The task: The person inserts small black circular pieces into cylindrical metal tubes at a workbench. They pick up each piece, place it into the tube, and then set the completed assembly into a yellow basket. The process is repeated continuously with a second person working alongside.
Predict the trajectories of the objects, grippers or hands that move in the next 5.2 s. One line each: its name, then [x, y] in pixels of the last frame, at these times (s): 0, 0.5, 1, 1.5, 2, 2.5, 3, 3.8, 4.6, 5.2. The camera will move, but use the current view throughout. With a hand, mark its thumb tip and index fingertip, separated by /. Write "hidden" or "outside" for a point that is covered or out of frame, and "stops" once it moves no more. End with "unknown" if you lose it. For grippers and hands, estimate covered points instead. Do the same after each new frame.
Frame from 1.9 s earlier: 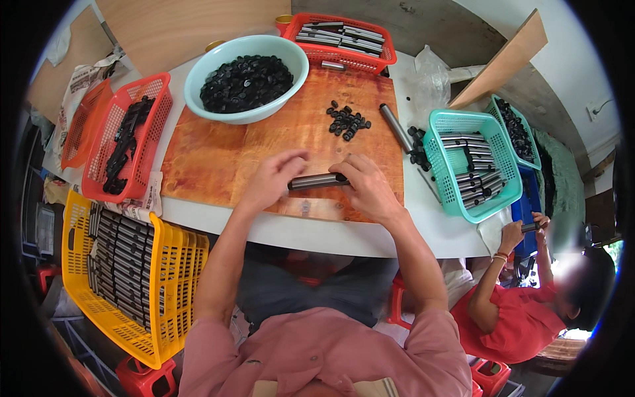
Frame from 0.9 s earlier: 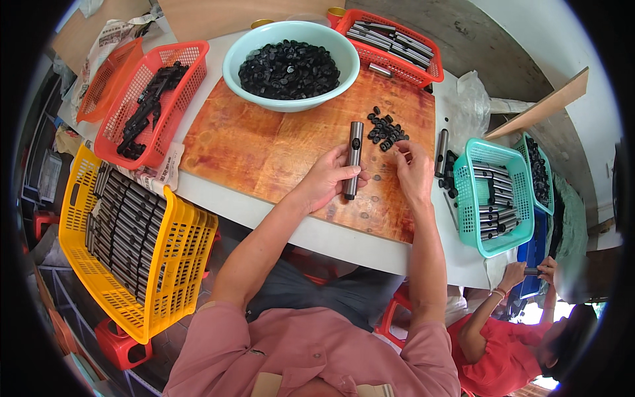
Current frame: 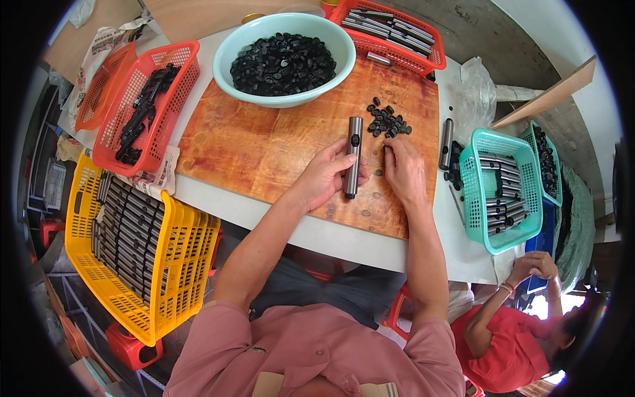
cylindrical metal tube: [353, 157] [351, 158] [351, 159] [353, 162] [354, 165] [346, 168] [345, 174] [353, 162] [350, 174] hidden
small black oval piece: [386, 148] [391, 151] [395, 155] [365, 151] [363, 153] [356, 158] hidden hidden hidden hidden
left hand: [353, 155]/[358, 144] [352, 154]/[358, 147] [352, 155]/[358, 146] [351, 149]/[362, 143] [353, 154]/[363, 138] [349, 148]/[360, 147] [350, 150]/[361, 156] [356, 170]/[364, 151] [355, 183]/[358, 169] [366, 176]/[363, 171]
right hand: [391, 148]/[390, 143] [396, 150]/[396, 144] [396, 159]/[404, 156] [369, 159]/[374, 145] [367, 162]/[370, 148] [358, 163]/[362, 148] [371, 153]/[371, 144] [373, 160]/[372, 147] [378, 183]/[377, 170] [369, 134]/[375, 138]

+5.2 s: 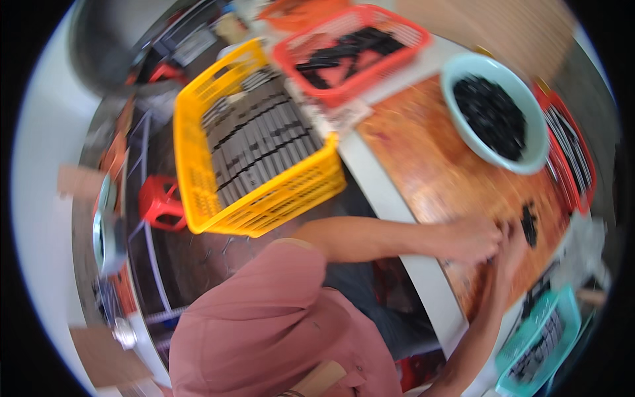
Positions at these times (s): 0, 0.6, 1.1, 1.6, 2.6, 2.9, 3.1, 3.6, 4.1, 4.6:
cylindrical metal tube: hidden hidden [484, 250] [478, 248] [466, 245] [479, 231] [478, 219] stops
left hand: [480, 254]/[481, 248] [476, 262]/[475, 255] [480, 259]/[483, 247] [472, 267]/[474, 257] [470, 260]/[474, 248] [484, 241]/[485, 231] [494, 213]/[488, 222] [491, 196]/[488, 215] [493, 204]/[486, 218] [494, 206]/[487, 221]
right hand: [504, 221]/[504, 228] [502, 227]/[503, 232] [508, 221]/[507, 226] [501, 227]/[499, 233] [501, 224]/[501, 228] [527, 230]/[515, 231] [525, 235]/[521, 233] [510, 235]/[517, 230] stops

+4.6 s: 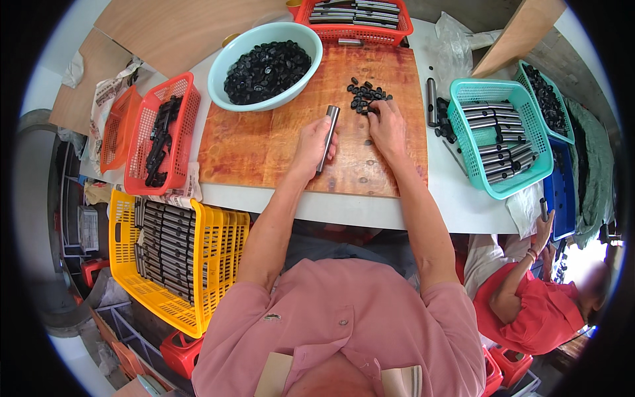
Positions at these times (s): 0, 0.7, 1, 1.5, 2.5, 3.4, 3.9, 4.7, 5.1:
cylindrical metal tube: [326, 139] [321, 137] [328, 139] [330, 141] [326, 140] [327, 144] [337, 154] stops
small black oval piece: hidden hidden hidden hidden hidden [375, 132] [377, 137] [370, 140] [343, 139]
left hand: [327, 116]/[338, 127] [321, 113]/[335, 123] [340, 124]/[341, 131] [340, 126]/[344, 134] [332, 120]/[336, 121] [332, 125]/[341, 131] [332, 137]/[346, 132] stops
right hand: [373, 113]/[374, 105] [373, 113]/[374, 106] [373, 113]/[374, 105] [373, 113]/[374, 105] [366, 117]/[367, 111] [379, 132]/[379, 128] [382, 140]/[377, 132] [374, 146]/[375, 134] [347, 145]/[348, 134]

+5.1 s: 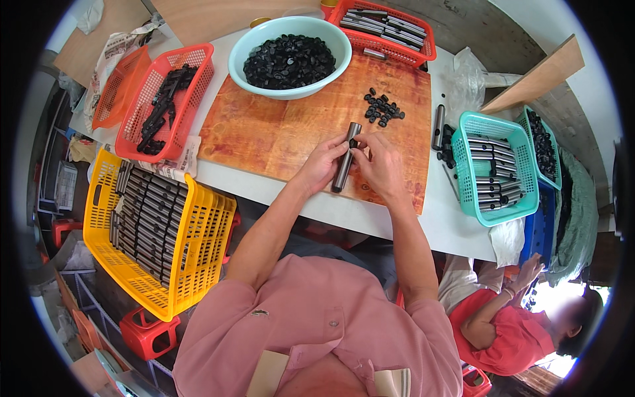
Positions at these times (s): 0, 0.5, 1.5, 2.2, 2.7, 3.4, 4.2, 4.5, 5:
cylindrical metal tube: [346, 157] [346, 161] [349, 153] [351, 157] [348, 161] [348, 167] [349, 168] [349, 141] [339, 142]
left hand: [346, 141]/[358, 135] [352, 141]/[363, 144] [361, 161]/[360, 150] [360, 164]/[358, 153] [361, 165]/[360, 154] [361, 172]/[356, 160] [363, 169]/[358, 160] [360, 145]/[353, 139] [346, 125]/[351, 135]
right hand: [356, 150]/[359, 140] [356, 155]/[358, 140] [376, 153]/[375, 140] [378, 157]/[378, 148] [367, 123]/[372, 127] [369, 126]/[375, 130] [373, 127]/[377, 129] [388, 114]/[384, 121] [373, 138]/[375, 141]

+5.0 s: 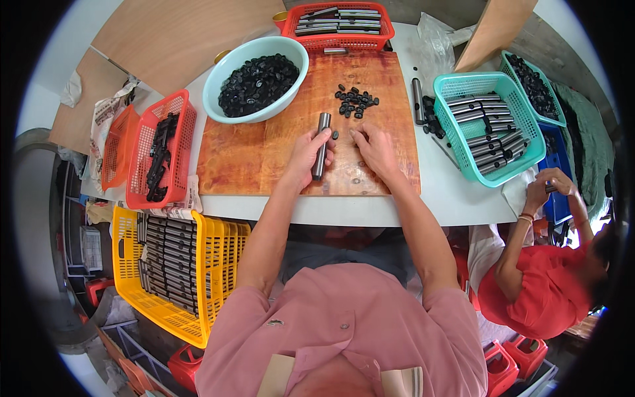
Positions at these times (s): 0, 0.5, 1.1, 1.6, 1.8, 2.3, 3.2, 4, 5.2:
cylindrical metal tube: [321, 146] [324, 153] [326, 149] [321, 148] [320, 149] [323, 151] [330, 152] [333, 157] [338, 152]
small black oval piece: hidden hidden hidden hidden hidden [369, 118] [358, 131] hidden hidden
left hand: [322, 128]/[332, 136] [327, 133]/[337, 141] [335, 137]/[338, 136] [329, 132]/[334, 135] [328, 130]/[333, 132] [331, 134]/[336, 137] [323, 134]/[338, 134] [330, 137]/[341, 137] [349, 156]/[345, 139]
right hand: [353, 132]/[357, 134] [352, 133]/[357, 136] [353, 133]/[357, 135] [366, 126]/[367, 122] [379, 112]/[380, 100] [377, 120]/[382, 118] [360, 137]/[365, 129] [339, 149]/[343, 138] [362, 142]/[359, 131]

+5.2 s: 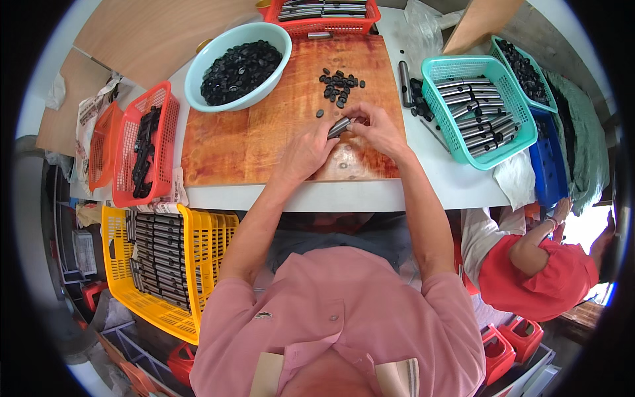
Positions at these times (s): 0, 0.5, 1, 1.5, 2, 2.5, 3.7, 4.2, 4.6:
cylindrical metal tube: [325, 137] [328, 141] [326, 145] [325, 148] [331, 151] [325, 139] [328, 140] [307, 133] [302, 130]
small black oval piece: hidden hidden hidden hidden hidden hidden hidden [335, 126] [328, 112]
left hand: [336, 141]/[332, 124] [339, 145]/[335, 133] [342, 145]/[337, 134] [343, 147]/[334, 138] [344, 152]/[338, 143] [341, 142]/[331, 134] [341, 140]/[333, 131] [299, 112]/[315, 118] [298, 112]/[308, 115]
right hand: [350, 126]/[346, 116] [356, 137]/[351, 126] [334, 109]/[340, 111] [334, 107]/[343, 113] [337, 108]/[345, 115] [334, 97]/[343, 108] [344, 96]/[347, 106] [351, 91]/[349, 101] [334, 114]/[337, 115]

